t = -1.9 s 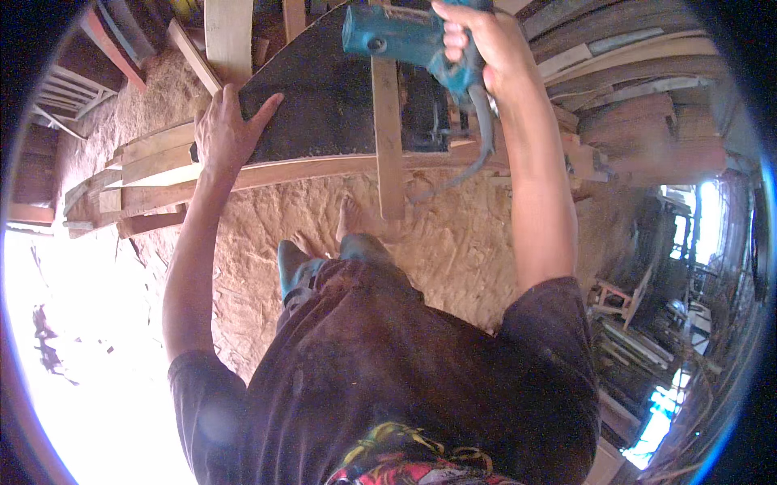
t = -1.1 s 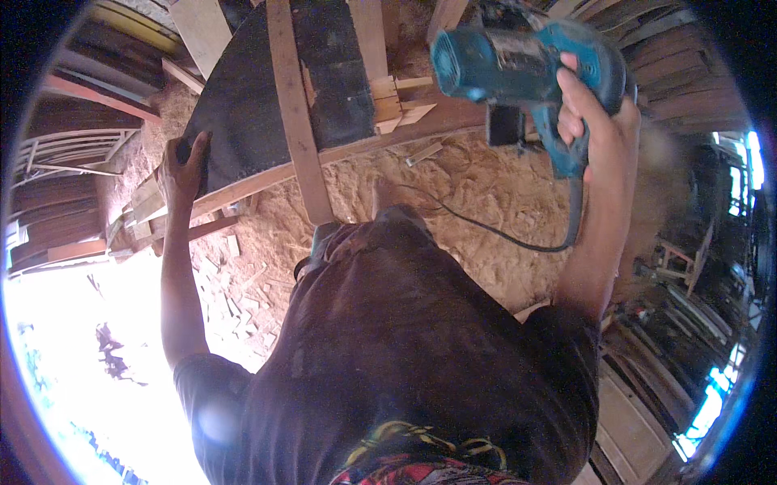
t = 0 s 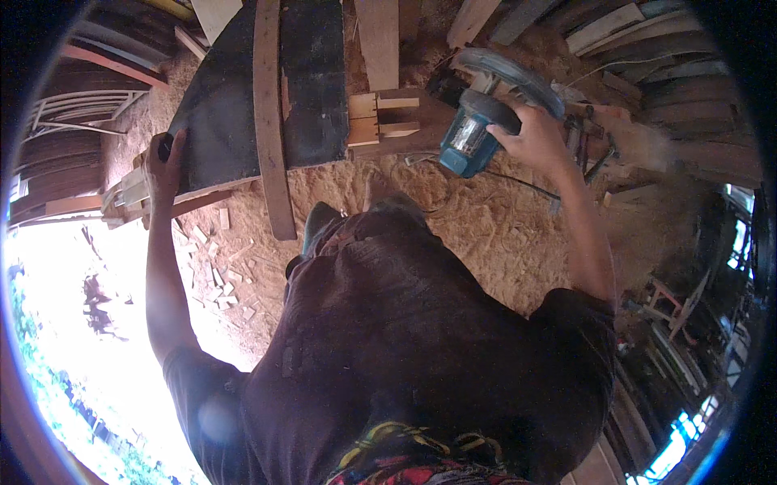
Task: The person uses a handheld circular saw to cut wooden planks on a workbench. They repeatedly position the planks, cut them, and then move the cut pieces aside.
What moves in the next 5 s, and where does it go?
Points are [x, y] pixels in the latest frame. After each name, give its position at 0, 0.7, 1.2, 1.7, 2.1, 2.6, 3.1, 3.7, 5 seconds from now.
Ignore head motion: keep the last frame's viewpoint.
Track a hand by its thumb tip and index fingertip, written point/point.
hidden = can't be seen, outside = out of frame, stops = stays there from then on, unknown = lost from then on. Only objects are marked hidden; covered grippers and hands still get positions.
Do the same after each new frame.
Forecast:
blue circular saw: [492, 109] [524, 112] [516, 124] [517, 140] stops
black saw guide with wooden strip: [261, 103] [262, 103] [265, 86] [263, 89] [266, 91] [572, 254] [651, 292] [668, 262] [645, 157]
bundle of pale tenoned planks: [367, 119] [367, 119] [367, 119] [367, 119] [367, 119] [277, 131] [266, 118] [264, 115] [237, 131]
left hand: [181, 135]/[172, 140] [180, 139]/[166, 140] [179, 133]/[171, 135] [183, 126]/[176, 128] [180, 120]/[177, 118] [241, 161]/[218, 108] [232, 134]/[216, 86] [230, 148]/[211, 104] [319, 147]/[324, 74]
right hand: [490, 128]/[499, 103] [511, 116]/[531, 103] [495, 121]/[520, 113] [440, 137]/[452, 134] [266, 169]/[264, 176] [526, 258]/[526, 241] [597, 295]/[603, 292] [622, 260]/[627, 259] [600, 194]/[606, 185]

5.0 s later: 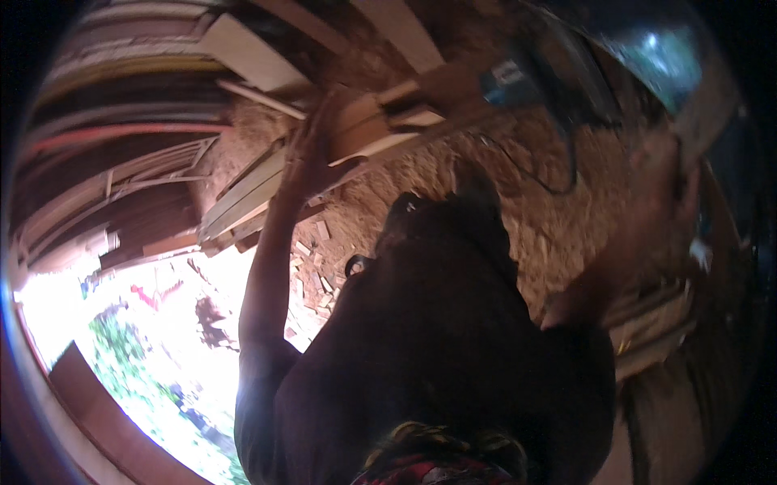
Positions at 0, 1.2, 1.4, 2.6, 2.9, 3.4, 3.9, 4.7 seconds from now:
black saw guide with wooden strip: [692, 79] [205, 238] [205, 256] [207, 240] stops
bundle of pale tenoned planks: [297, 158] [336, 142] [336, 142] [336, 142] [336, 142] [320, 139] [320, 140] [322, 133]
left hand: [364, 158]/[339, 93] [222, 263]/[232, 251] [218, 267]/[227, 257] [212, 218]/[199, 217] [306, 187]/[269, 142] [301, 171]/[273, 133] [300, 170]/[273, 133] [302, 167]/[271, 126]
right hand: [660, 142]/[666, 128] [261, 224]/[262, 218] [323, 122]/[321, 100] [453, 112]/[479, 85] [431, 111]/[434, 79] [413, 99]/[418, 67] [422, 125]/[429, 89] [404, 140]/[405, 112]

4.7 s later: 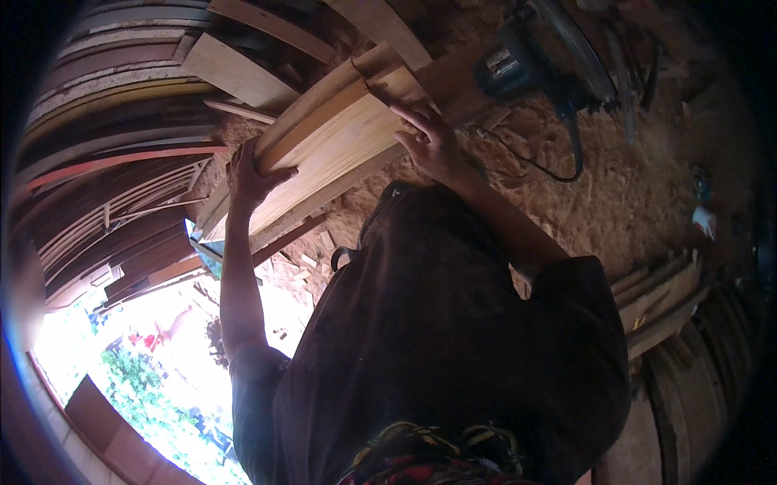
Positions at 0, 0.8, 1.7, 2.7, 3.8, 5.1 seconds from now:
bundle of pale tenoned planks: [313, 139] [312, 163] [342, 176] [344, 162] outside [426, 17]
left hand: [295, 173]/[260, 135] [298, 191]/[265, 162] [312, 201]/[281, 167] [298, 192]/[269, 154] outside [412, 62]/[397, 58]
right hand: [396, 131]/[393, 102] [444, 125]/[450, 112] [444, 116]/[437, 84] [450, 99]/[463, 64] unknown

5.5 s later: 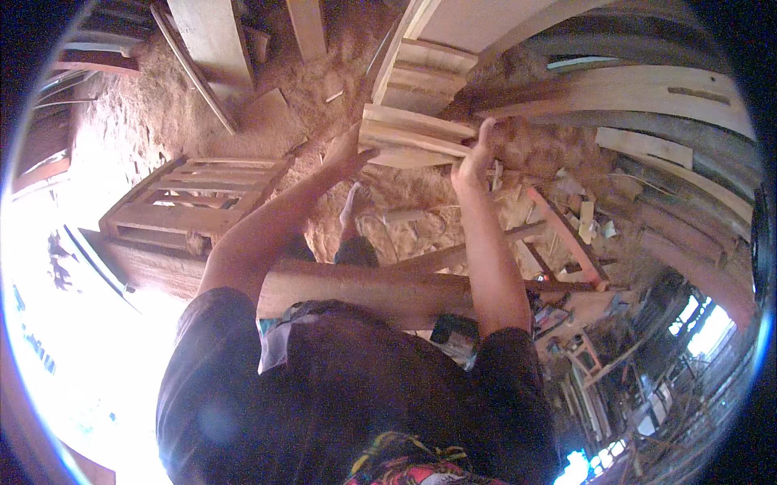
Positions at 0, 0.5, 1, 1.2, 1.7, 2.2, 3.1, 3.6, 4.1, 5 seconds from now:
reddish-brown plank: [194, 70] [194, 70] [194, 70] [194, 70] [194, 70] [215, 97] [162, 102] [145, 243] [234, 319] [245, 320]
left hand: [373, 153]/[367, 123] [365, 177]/[354, 148] [247, 225]/[236, 206] [216, 201]/[210, 183] [210, 124]/[200, 115] [246, 107]/[227, 110] [170, 110]/[178, 114] [156, 238]/[172, 228] [242, 293]/[247, 280] [221, 268]/[194, 251]
right hand: [495, 122]/[482, 120] [488, 131]/[500, 133] [298, 234]/[303, 218] [298, 250]/[308, 237] [322, 246]/[342, 243] [324, 270]/[331, 275] [314, 243]/[324, 244] [287, 235]/[302, 226] [330, 310]/[329, 300] [321, 332]/[318, 317]

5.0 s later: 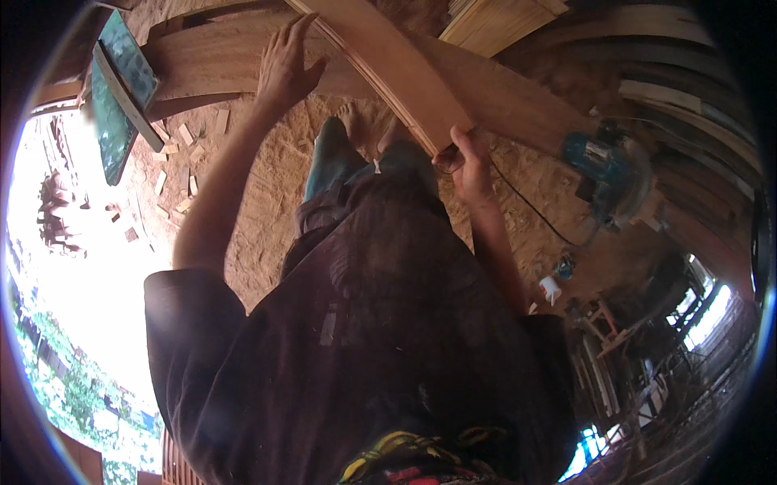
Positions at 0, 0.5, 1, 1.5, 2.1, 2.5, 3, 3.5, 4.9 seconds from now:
black saw guide with wooden strip: [121, 95] [121, 95] [121, 95] [121, 95] [121, 95] [121, 95] [110, 97] outside [462, 41]
reddish-brown plank: [388, 67] [388, 70] [540, 119] [561, 126] [456, 81] [547, 148] stops
left hand: [327, 56]/[315, 14] [358, 81]/[401, 26] [453, 71]/[428, 46] [386, 63]/[394, 23] [398, 100]/[412, 40] [183, 80]/[150, 88] [134, 97]/[149, 103] [313, 82]/[323, 87] [354, 27]/[341, 15]
right hand: [460, 126]/[445, 124] [463, 176]/[458, 167] [528, 161]/[520, 151] [503, 134]/[525, 128] [507, 137]/[519, 135] [474, 167]/[474, 164] [437, 151]/[438, 146] [381, 96]/[371, 102] [457, 111]/[441, 113]

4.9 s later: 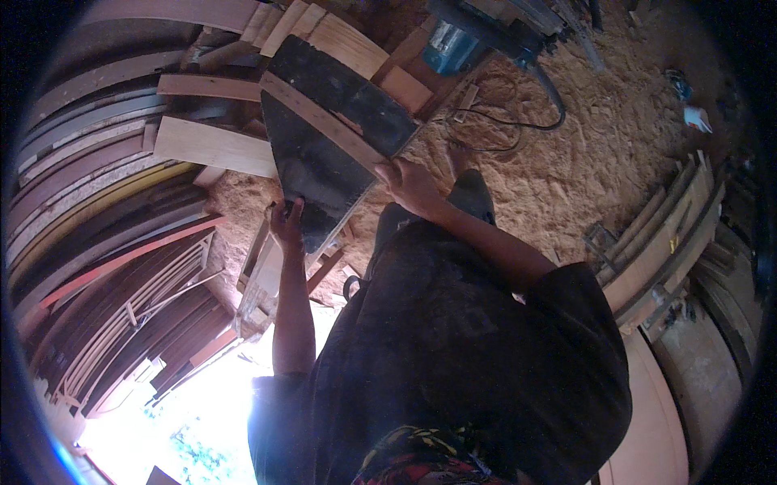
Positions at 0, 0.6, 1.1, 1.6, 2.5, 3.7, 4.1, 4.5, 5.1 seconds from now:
blue circular saw: [486, 30] [486, 30] [486, 30] [486, 30] [506, 8] [421, 159] [404, 144] [391, 139] [366, 122]
black saw guide with wooden strip: [325, 133] [325, 132] [326, 133] [324, 129] [314, 153] [300, 169] [296, 165] [293, 163] [285, 160]
left hand: [297, 199]/[290, 199] [301, 198]/[290, 197] [301, 191]/[290, 189] [311, 179]/[282, 190] [318, 177]/[286, 190] [321, 173]/[288, 176] [325, 173]/[291, 176] stops
right hand: [378, 167]/[385, 172] [379, 167]/[387, 173] [382, 176]/[381, 168] [381, 171]/[387, 168] [496, 13]/[504, 9] [410, 195]/[420, 186] [391, 181]/[403, 170] [379, 173]/[391, 161] [352, 155]/[364, 141]

